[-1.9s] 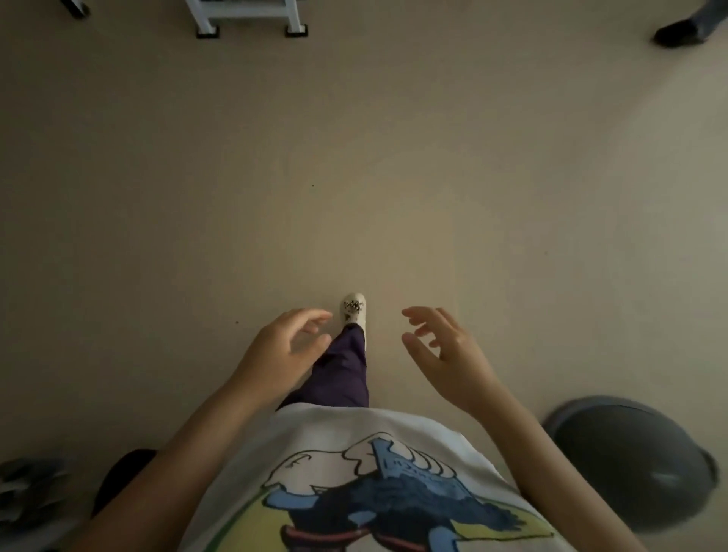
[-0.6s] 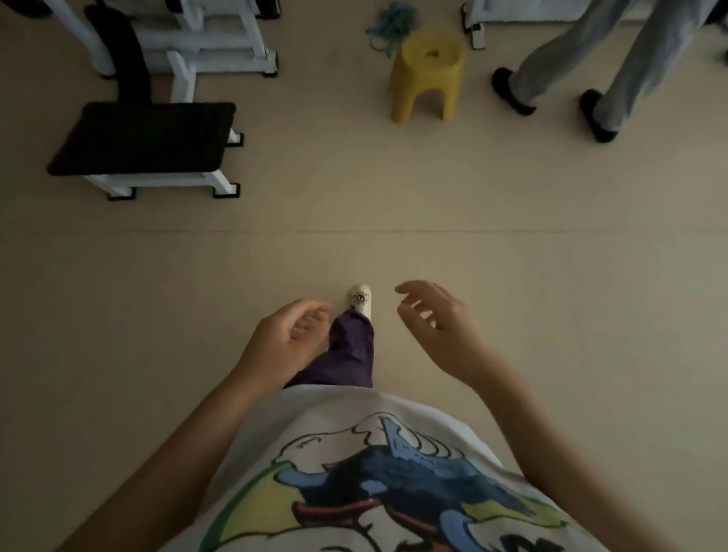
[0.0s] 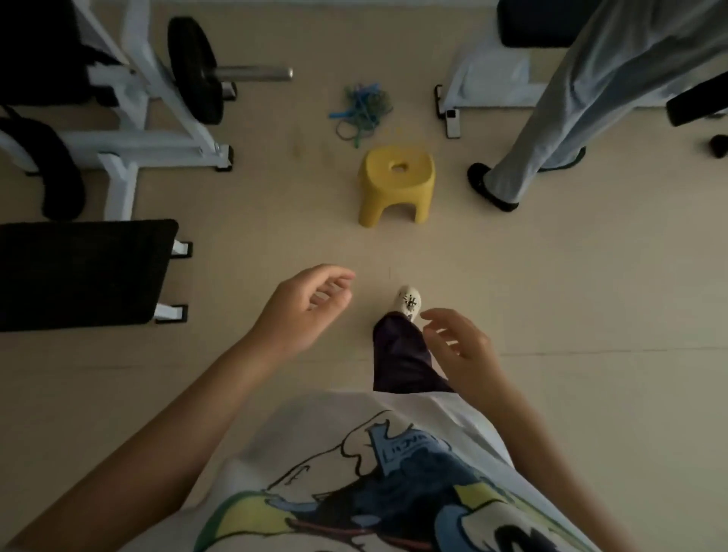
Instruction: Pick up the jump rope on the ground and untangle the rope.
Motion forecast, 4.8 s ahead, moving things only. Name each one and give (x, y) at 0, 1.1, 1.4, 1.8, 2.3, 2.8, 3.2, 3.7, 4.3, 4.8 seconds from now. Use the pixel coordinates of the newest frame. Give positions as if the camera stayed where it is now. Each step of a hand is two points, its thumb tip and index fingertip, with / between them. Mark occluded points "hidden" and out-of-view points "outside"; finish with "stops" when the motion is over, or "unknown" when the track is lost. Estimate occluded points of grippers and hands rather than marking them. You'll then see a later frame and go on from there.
tangled bundle of jump ropes: (363, 112) (363, 112) (363, 112) (363, 112) (363, 112) (363, 112) (363, 112) (366, 110) (365, 85) (369, 29)
striped jump rope with blue handles: hidden hidden hidden hidden (365, 96) (365, 96) (365, 96) (362, 99) (362, 74) (367, 20)
left hand: (347, 293)/(355, 280) outside outside outside (370, 4)/(372, 3) (372, 19)/(368, 19) (370, 60)/(360, 62) (365, 92)/(358, 92) (362, 63)/(361, 66) (363, 10)/(361, 14)
right hand: (428, 332)/(419, 320) outside outside outside (389, 1)/(386, 1) (395, 19)/(396, 24) (382, 61)/(387, 68) (365, 93)/(369, 92) (365, 63)/(368, 72) (383, 16)/(389, 8)

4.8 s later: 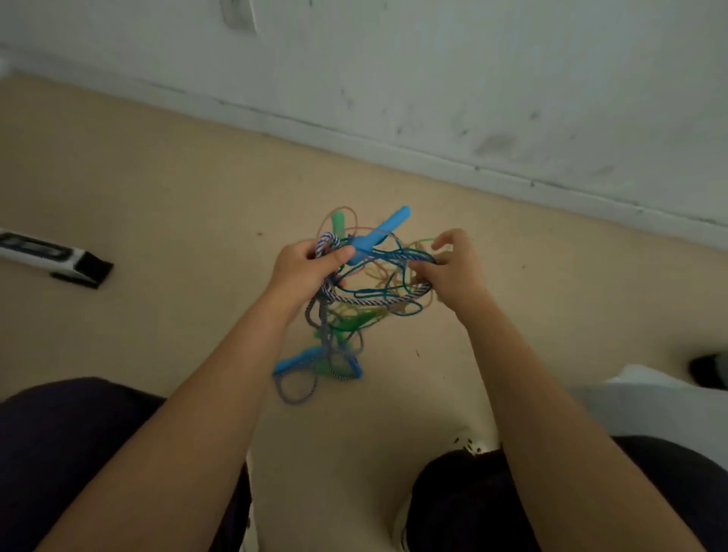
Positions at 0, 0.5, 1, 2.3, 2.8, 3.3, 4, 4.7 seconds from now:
tangled bundle of jump ropes: (358, 296) (376, 457) outside (331, 380) (346, 378) (340, 416) (324, 401) (316, 470)
striped jump rope with blue handles: (353, 285) (353, 346) (314, 455) (326, 340) (343, 340) (350, 359) (332, 361) (348, 366)
left hand: (352, 250)/(342, 259) (286, 213)/(272, 223) (256, 192)/(248, 216) (355, 256)/(351, 246) (353, 259)/(373, 235) (362, 285)/(388, 267) (326, 254)/(338, 221) (384, 333)/(342, 287)
right hand: (411, 266)/(432, 252) (597, 226)/(619, 272) outside/(680, 307) (335, 305)/(371, 286) (357, 280)/(385, 239) (372, 286)/(380, 285) (355, 343)/(386, 284) (399, 255)/(388, 267)

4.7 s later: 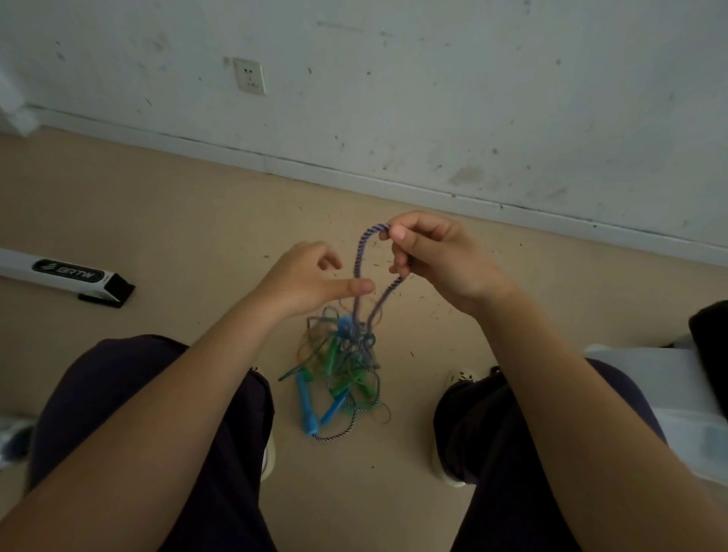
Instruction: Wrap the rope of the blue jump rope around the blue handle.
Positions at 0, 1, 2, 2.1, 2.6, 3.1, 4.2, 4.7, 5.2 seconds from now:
tangled bundle of jump ropes: (344, 364) (323, 364) (325, 392) (326, 398) (327, 379) (322, 373) (327, 352) (345, 328) (357, 318)
striped jump rope with blue handles: (362, 296) (342, 280) (362, 260) (378, 277) (373, 249) (376, 256) (373, 280) (359, 245) (354, 270)
left hand: (384, 286)/(350, 269) (358, 276)/(346, 298) (357, 262)/(342, 288) (374, 275)/(360, 299) (357, 255)/(338, 284) (366, 269)/(360, 295) (376, 292)/(372, 296) (366, 260)/(367, 263) (359, 245)/(359, 247)
right hand: (391, 232)/(384, 240) (398, 273)/(405, 257) (410, 254)/(414, 262) (392, 275)/(392, 277) (426, 229)/(425, 252) (410, 232)/(415, 259) (380, 284)/(385, 285) (407, 227)/(424, 229) (369, 291)/(378, 276)

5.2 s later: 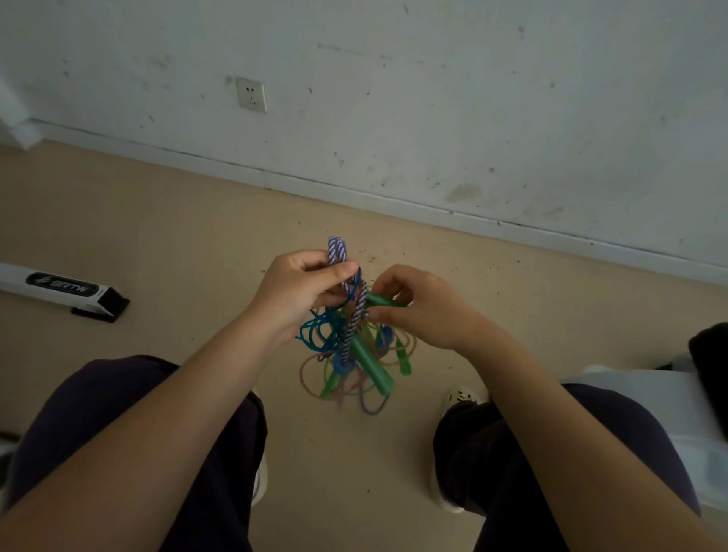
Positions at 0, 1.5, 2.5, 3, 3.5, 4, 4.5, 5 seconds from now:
tangled bundle of jump ropes: (353, 339) (340, 333) (332, 368) (310, 372) (333, 368) (338, 357) (325, 384) (327, 380)
striped jump rope with blue handles: (350, 290) (373, 286) (364, 295) (369, 283) (380, 276) (375, 295) (383, 285) (381, 287)
left hand: (356, 265)/(356, 267) (331, 264)/(332, 271) (374, 301)/(369, 310) (351, 313)/(345, 324) (354, 309)/(357, 300) (355, 302)/(363, 292) (360, 334)/(363, 322) (353, 320)/(358, 309)
right hand: (365, 312)/(374, 297) (402, 270)/(403, 286) (365, 298)/(369, 301) (401, 266)/(402, 277) (401, 251)/(403, 274) (377, 288)/(379, 295) (420, 247)/(409, 260) (411, 252)/(405, 269)

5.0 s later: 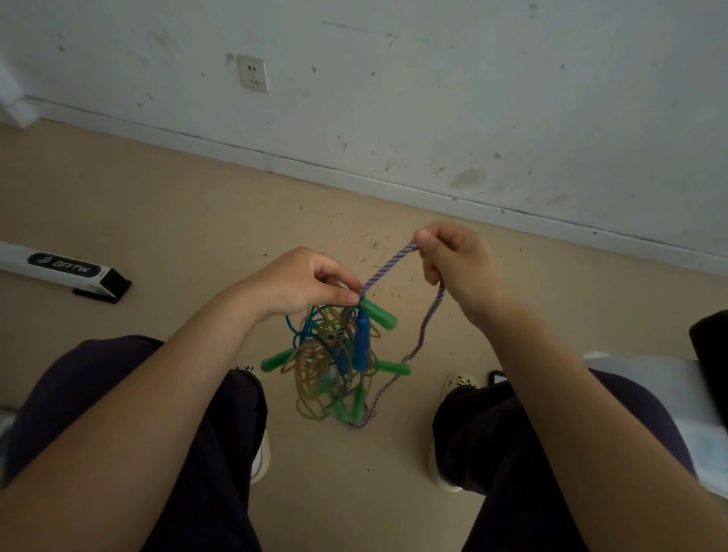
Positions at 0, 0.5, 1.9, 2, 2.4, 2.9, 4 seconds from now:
tangled bundle of jump ropes: (332, 359) (336, 352) (366, 335) (363, 342) (332, 365) (338, 360) (356, 322)
striped jump rope with blue handles: (387, 267) (378, 293) (391, 286) (389, 296) (382, 276) (379, 271) (361, 278)
left hand: (358, 300)/(364, 289) (360, 297)/(364, 284) (362, 301)/(331, 308) (367, 301)/(342, 287) (368, 324)/(346, 311) (365, 310)/(344, 301) (343, 268)/(337, 261)
right hand: (417, 233)/(412, 250) (376, 277)/(381, 282) (417, 230)/(415, 243) (405, 243)/(402, 256) (411, 236)/(405, 250) (405, 239)/(401, 253) (396, 260)/(390, 263)

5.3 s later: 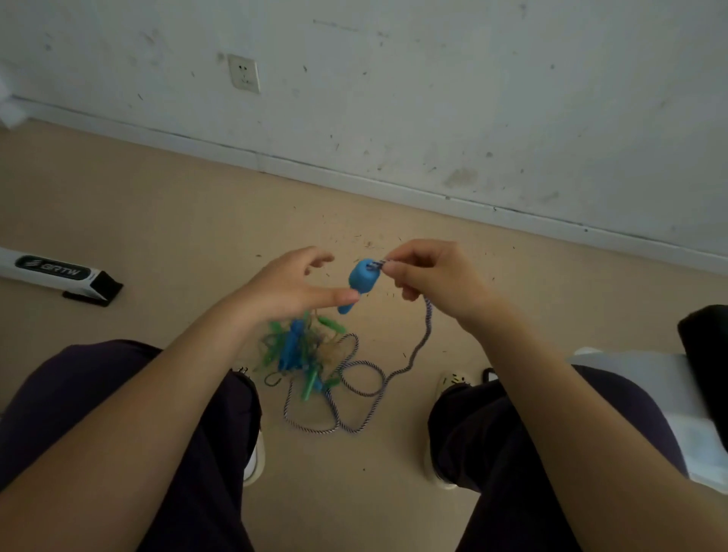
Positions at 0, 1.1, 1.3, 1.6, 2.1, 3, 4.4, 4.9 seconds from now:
striped jump rope with blue handles: (362, 279) (338, 291) (322, 275) (324, 278) (319, 269) (338, 277) (334, 232) (338, 231)
left hand: (366, 297)/(339, 260) (380, 301)/(374, 307) (362, 283)/(353, 291) (369, 282)/(359, 292) (360, 279)/(350, 286) (364, 290)/(352, 303) (334, 262)/(334, 272) (341, 260)/(339, 271)
right hand: (385, 264)/(383, 267) (377, 259)/(381, 272) (406, 247)/(420, 246) (360, 291)/(367, 269) (373, 285)/(378, 268) (381, 258)/(381, 255) (388, 255)/(392, 250) (397, 255)/(399, 241)

